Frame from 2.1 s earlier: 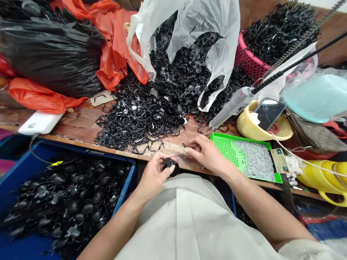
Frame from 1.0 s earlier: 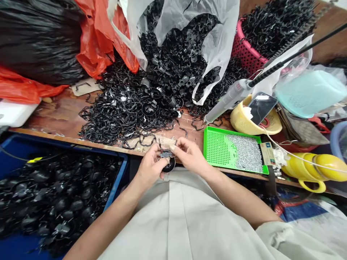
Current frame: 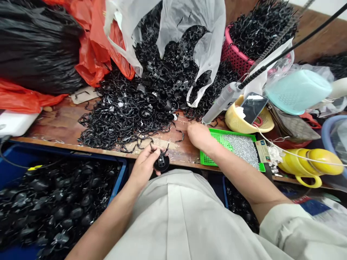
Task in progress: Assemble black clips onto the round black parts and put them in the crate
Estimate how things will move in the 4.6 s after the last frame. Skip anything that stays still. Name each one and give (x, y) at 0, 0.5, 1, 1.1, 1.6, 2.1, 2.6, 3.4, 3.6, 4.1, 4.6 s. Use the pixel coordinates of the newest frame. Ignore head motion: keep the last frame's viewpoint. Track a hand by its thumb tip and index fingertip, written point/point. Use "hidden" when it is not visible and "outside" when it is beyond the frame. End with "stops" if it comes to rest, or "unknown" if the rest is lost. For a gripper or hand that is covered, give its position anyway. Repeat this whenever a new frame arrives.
round black plastic part: (162, 162) (162, 157) (160, 161) (158, 160) (138, 159) (140, 161) (153, 157) (151, 158) (154, 159) (153, 157) (154, 164)
thin black clip: (166, 149) (163, 144) hidden hidden hidden hidden hidden hidden hidden hidden hidden
thin black clip: hidden (169, 147) (162, 148) (161, 146) hidden hidden hidden hidden hidden hidden hidden
small black cover plate: hidden hidden hidden hidden hidden (173, 111) (171, 144) (171, 142) (153, 155) (153, 153) (155, 159)
left hand: (161, 152)/(162, 152) (159, 147)/(160, 146) (158, 149)/(158, 150) (156, 150)/(157, 152) (132, 148)/(136, 150) (137, 149)/(141, 151) (148, 144)/(154, 147) (137, 142)/(154, 148) (142, 144)/(159, 147) (159, 158)/(155, 144) (163, 165)/(161, 146)
right hand: (188, 131)/(185, 131) (170, 148)/(168, 147) (163, 158)/(163, 161) (161, 161)/(162, 164) (173, 114)/(170, 113) (176, 112)/(174, 111) (179, 146)/(179, 139) (167, 151)/(167, 139) (157, 169)/(153, 147) (160, 155)/(156, 143) (160, 161)/(158, 157)

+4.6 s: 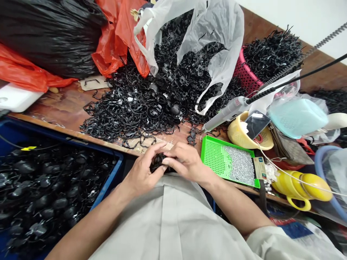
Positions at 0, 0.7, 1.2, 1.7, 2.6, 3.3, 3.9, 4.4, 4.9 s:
round black plastic part: (158, 162) (175, 156) (184, 152) (204, 155) (201, 156) (202, 158) (206, 158) stops
grey electric screwdriver: (226, 114) (226, 114) (226, 114) (262, 130) (268, 135) (271, 140) (272, 143) (294, 142) hidden
small black cover plate: (160, 158) (177, 152) (190, 151) (201, 150) (199, 151) (201, 152) hidden hidden hidden
left hand: (167, 165)/(168, 146) (173, 161)/(174, 149) (187, 152)/(184, 149) (210, 154)/(200, 148) (206, 155)/(199, 151) (209, 155)/(200, 152) (209, 148)/(206, 150) (208, 148)/(205, 151) (209, 151)/(205, 153)
right hand: (166, 161)/(163, 157) (173, 155)/(173, 162) (224, 128)/(232, 114) (244, 133)/(245, 127) (241, 139)/(238, 129) unknown

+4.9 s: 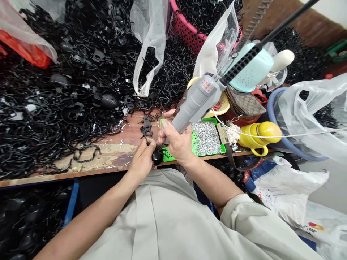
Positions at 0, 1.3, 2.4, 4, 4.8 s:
round black plastic part: (157, 155) (155, 152) (154, 153) (153, 151) (148, 153)
grey electric screwdriver: hidden (220, 105) (183, 107) (182, 112) (184, 110)
left hand: (158, 144)/(156, 148) (167, 155)/(158, 146) (165, 156)/(159, 140) (164, 156)/(157, 145) (159, 152)/(151, 149)

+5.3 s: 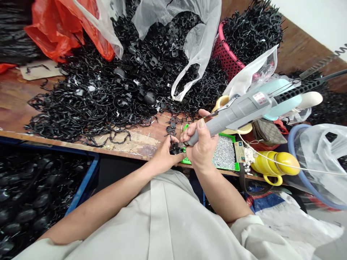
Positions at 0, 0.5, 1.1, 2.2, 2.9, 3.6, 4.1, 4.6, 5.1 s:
round black plastic part: (176, 149) (176, 149) (176, 149) (93, 204) hidden hidden hidden hidden hidden
grey electric screwdriver: (230, 116) (228, 116) (226, 118) hidden hidden (193, 96) stops
left hand: (186, 154)/(179, 145) (186, 155)/(180, 145) (186, 154)/(180, 144) (102, 219)/(105, 203) (131, 155)/(131, 155) (147, 139)/(146, 142) (84, 89)/(88, 89) (144, 119)/(146, 122) (63, 97)/(78, 87)
right hand: (201, 120)/(202, 112) (201, 120)/(202, 113) (196, 123)/(194, 121) unknown

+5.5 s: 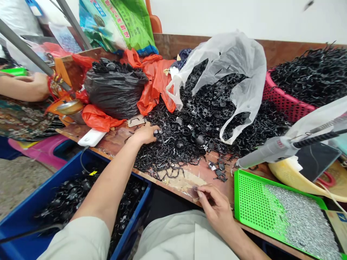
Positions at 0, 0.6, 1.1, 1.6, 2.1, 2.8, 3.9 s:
left hand: (155, 139)/(158, 131) (181, 131)/(186, 126) (194, 133)/(193, 128) (159, 139)/(156, 126) (162, 137)/(158, 124) (162, 132)/(159, 127) (168, 131)/(170, 127)

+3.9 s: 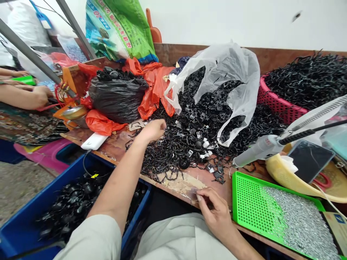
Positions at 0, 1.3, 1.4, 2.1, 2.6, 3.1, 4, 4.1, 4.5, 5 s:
left hand: (168, 134)/(169, 130) (202, 136)/(201, 129) (193, 130)/(192, 124) (149, 130)/(151, 124) (162, 135)/(153, 123) (163, 131)/(154, 122) (152, 128)/(145, 117) (147, 127)/(144, 117) (162, 142)/(164, 131) (164, 139)/(164, 132)

